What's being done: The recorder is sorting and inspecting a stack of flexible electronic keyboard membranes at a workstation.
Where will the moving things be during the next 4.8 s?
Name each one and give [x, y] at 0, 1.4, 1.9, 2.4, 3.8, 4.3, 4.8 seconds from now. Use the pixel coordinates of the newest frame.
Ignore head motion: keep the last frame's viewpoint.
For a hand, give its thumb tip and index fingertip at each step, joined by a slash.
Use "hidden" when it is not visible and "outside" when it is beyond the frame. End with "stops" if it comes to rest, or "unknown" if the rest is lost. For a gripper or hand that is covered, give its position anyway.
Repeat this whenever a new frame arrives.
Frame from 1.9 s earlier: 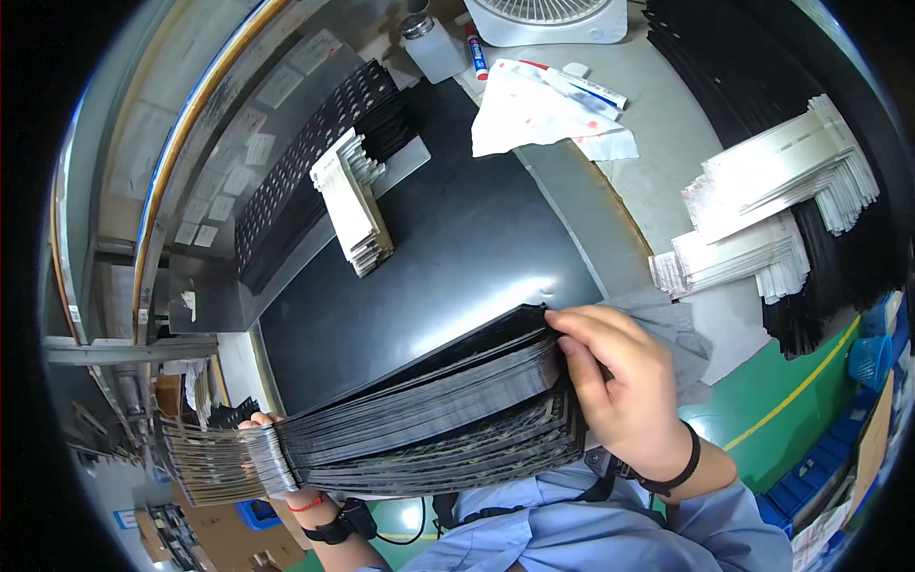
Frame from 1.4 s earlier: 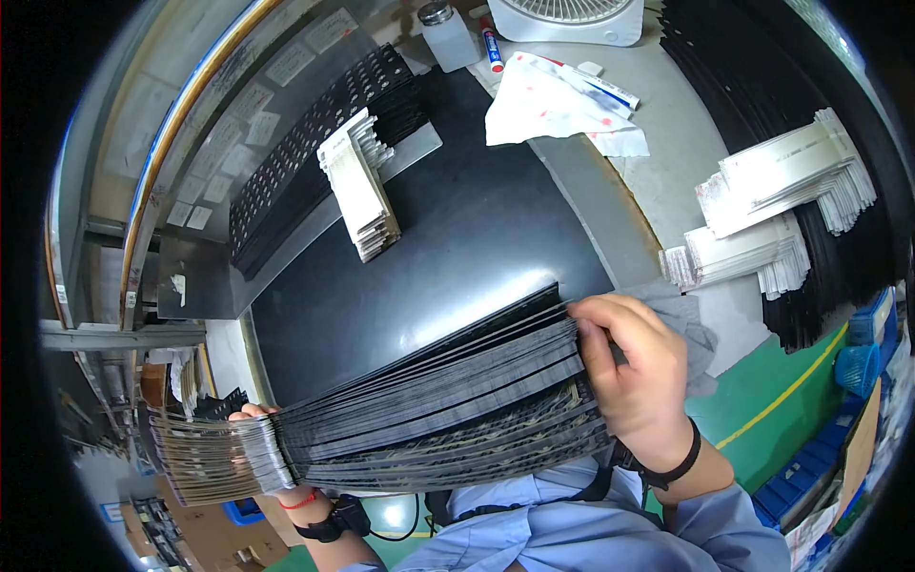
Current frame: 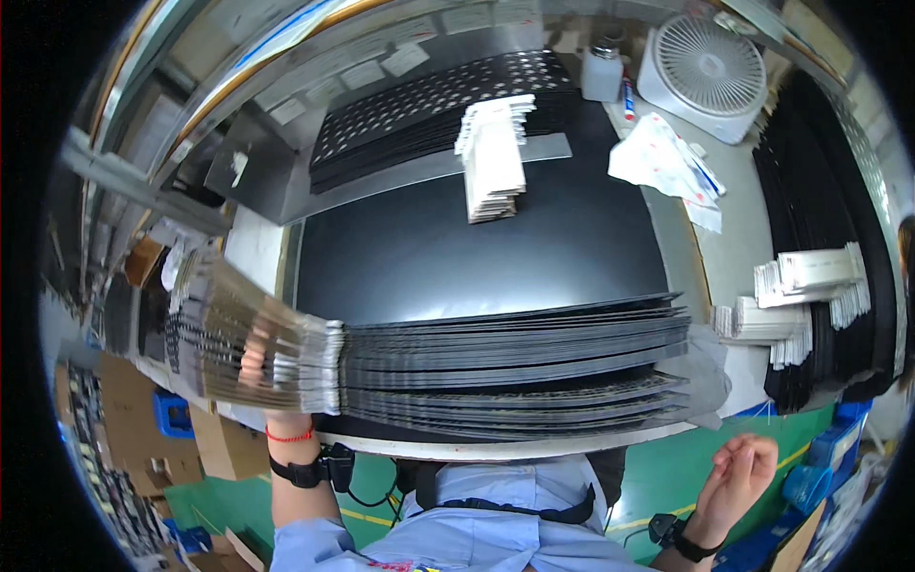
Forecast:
large stack of keyboard membranes: [465, 369] [410, 393] [397, 397] hidden [438, 307] [448, 259] [438, 251]
left hand: [269, 343]/[274, 327] [273, 333]/[301, 328] [278, 333]/[309, 325] unknown
right hand: [750, 440]/[744, 444] [694, 529]/[697, 509] [432, 349]/[434, 309] [527, 353]/[569, 331] [602, 300]/[626, 226] [669, 186]/[640, 155] [684, 178]/[644, 185]

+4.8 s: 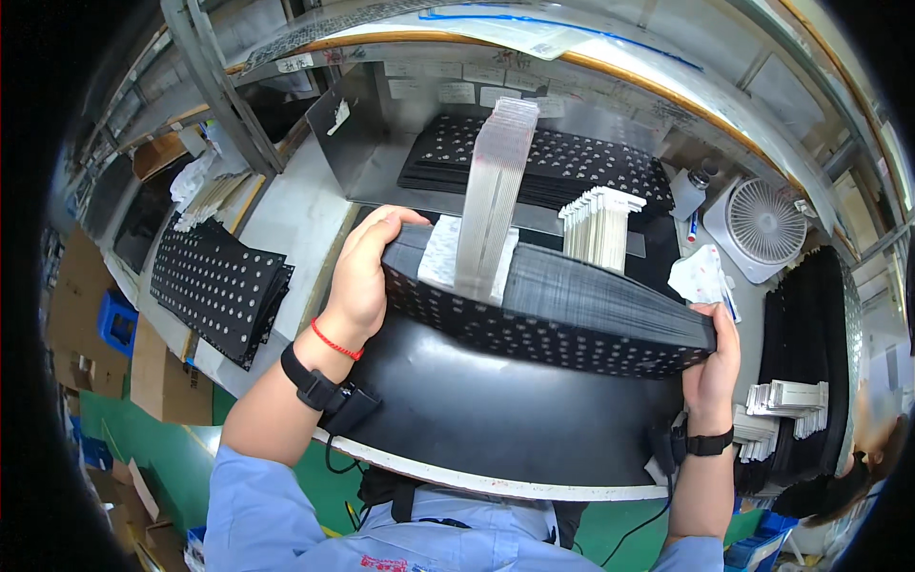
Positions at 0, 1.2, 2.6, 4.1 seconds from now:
large stack of keyboard membranes: [543, 303] [533, 300] [549, 354] [542, 385]
left hand: [393, 215]/[425, 221] [395, 214]/[425, 223] [446, 381]/[470, 362] [323, 299]/[339, 268]
right hand: [729, 309]/[699, 304] [651, 355]/[665, 287] [627, 459]/[648, 393] [599, 399]/[601, 282]

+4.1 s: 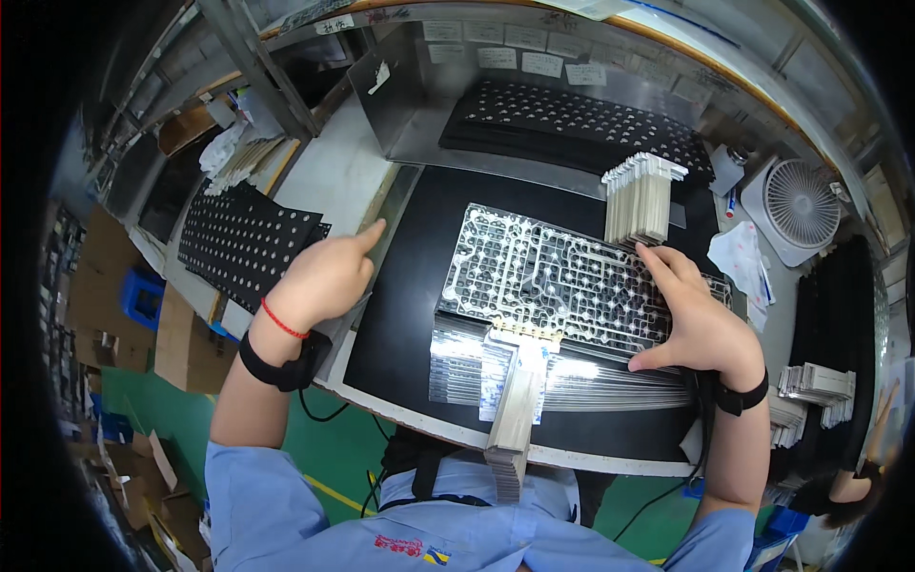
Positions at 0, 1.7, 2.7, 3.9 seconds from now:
left hand: [360, 256]/[377, 226] [530, 176]/[556, 154] [527, 183]/[540, 163] [521, 176]/[541, 160]
right hand: [638, 368]/[645, 248] [676, 281]/[693, 243] [580, 406]/[551, 367] [691, 272]/[703, 249]

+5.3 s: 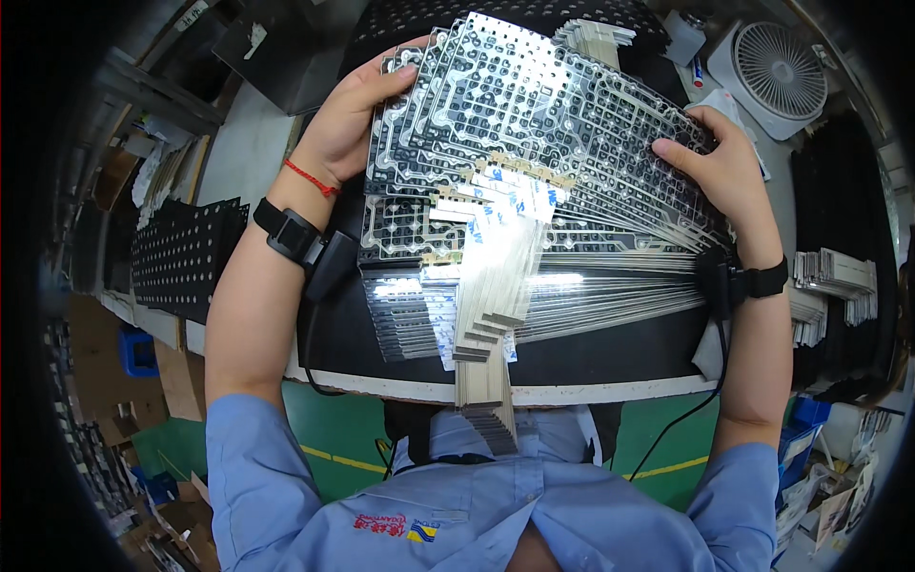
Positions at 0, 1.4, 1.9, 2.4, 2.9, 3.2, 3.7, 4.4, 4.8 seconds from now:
small batch of keyboard membranes: [550, 129] [552, 119] [554, 118] [576, 91] [537, 35] [497, 2] [489, 1] stops
small batch of keyboard membranes: hidden hidden hidden hidden hidden hidden [522, 196] [535, 140] [538, 136]
left hand: [414, 65]/[444, 44] [407, 67]/[441, 53] [406, 64]/[442, 53] [406, 48]/[449, 64] [371, 38]/[386, 27] [326, 30]/[347, 39] [319, 38]/[328, 38] [430, 74]/[457, 46] [422, 74]/[447, 56]
right hand: [656, 146]/[676, 124] [667, 137]/[681, 122] [670, 137]/[683, 124] [683, 122]/[698, 118] [670, 125]/[698, 88] [632, 168]/[639, 131] [623, 180]/[640, 139] [647, 158]/[662, 123] [651, 153]/[666, 124]

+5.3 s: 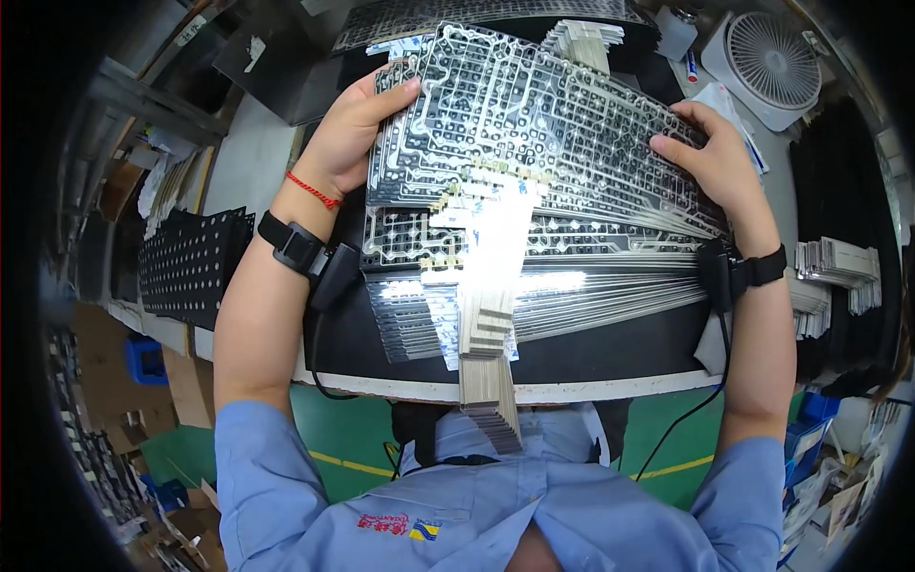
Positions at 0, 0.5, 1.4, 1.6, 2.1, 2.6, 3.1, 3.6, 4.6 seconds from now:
small batch of keyboard membranes: [543, 136] [546, 127] [548, 119] [547, 121] [547, 117] [548, 111] [548, 114] [548, 112] [563, 119]
left hand: [414, 81]/[439, 72] [407, 84]/[434, 69] [396, 91]/[419, 60] [396, 90]/[420, 59] [401, 86]/[425, 61] [400, 87]/[426, 72] [404, 82]/[433, 74] [397, 73]/[434, 74] [456, 90]/[448, 63]
right hand: [652, 143]/[664, 117] [658, 137]/[670, 111] [661, 135]/[675, 108] [660, 134]/[678, 103] [660, 136]/[682, 112] [660, 134]/[681, 113] [659, 134]/[675, 114] [664, 129]/[678, 117] [652, 138]/[679, 101]

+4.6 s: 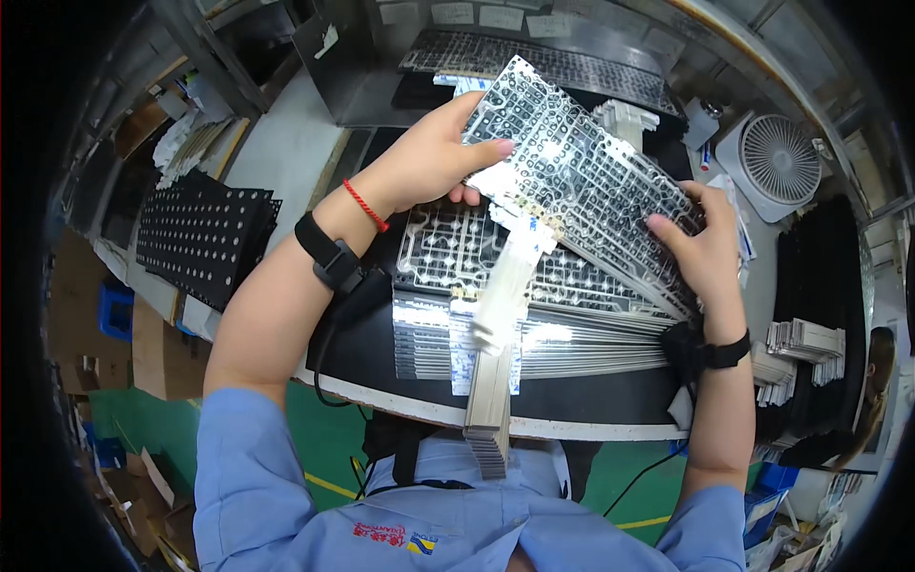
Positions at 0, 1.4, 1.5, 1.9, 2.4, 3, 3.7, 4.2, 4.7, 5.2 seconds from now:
small batch of keyboard membranes: [586, 186] [544, 67] stops
small batch of keyboard membranes: hidden [537, 246] [540, 233] [559, 205] [567, 203] [569, 198] stops
left hand: [510, 142]/[503, 112] [393, 62]/[409, 57] [406, 62]/[441, 59] [484, 131]/[511, 102] [473, 132]/[496, 121] [463, 124]/[492, 117] [469, 124]/[492, 119] [470, 129]/[492, 119] [465, 122]/[486, 114] [472, 127]/[489, 115]
right hand: [661, 217]/[690, 188] [632, 247]/[653, 216] [639, 242]/[659, 214] [646, 231]/[662, 199] [652, 230]/[667, 207] [652, 227]/[667, 205] [653, 226]/[675, 198] [650, 231]/[668, 205] [649, 226]/[667, 196] [648, 229]/[669, 196]

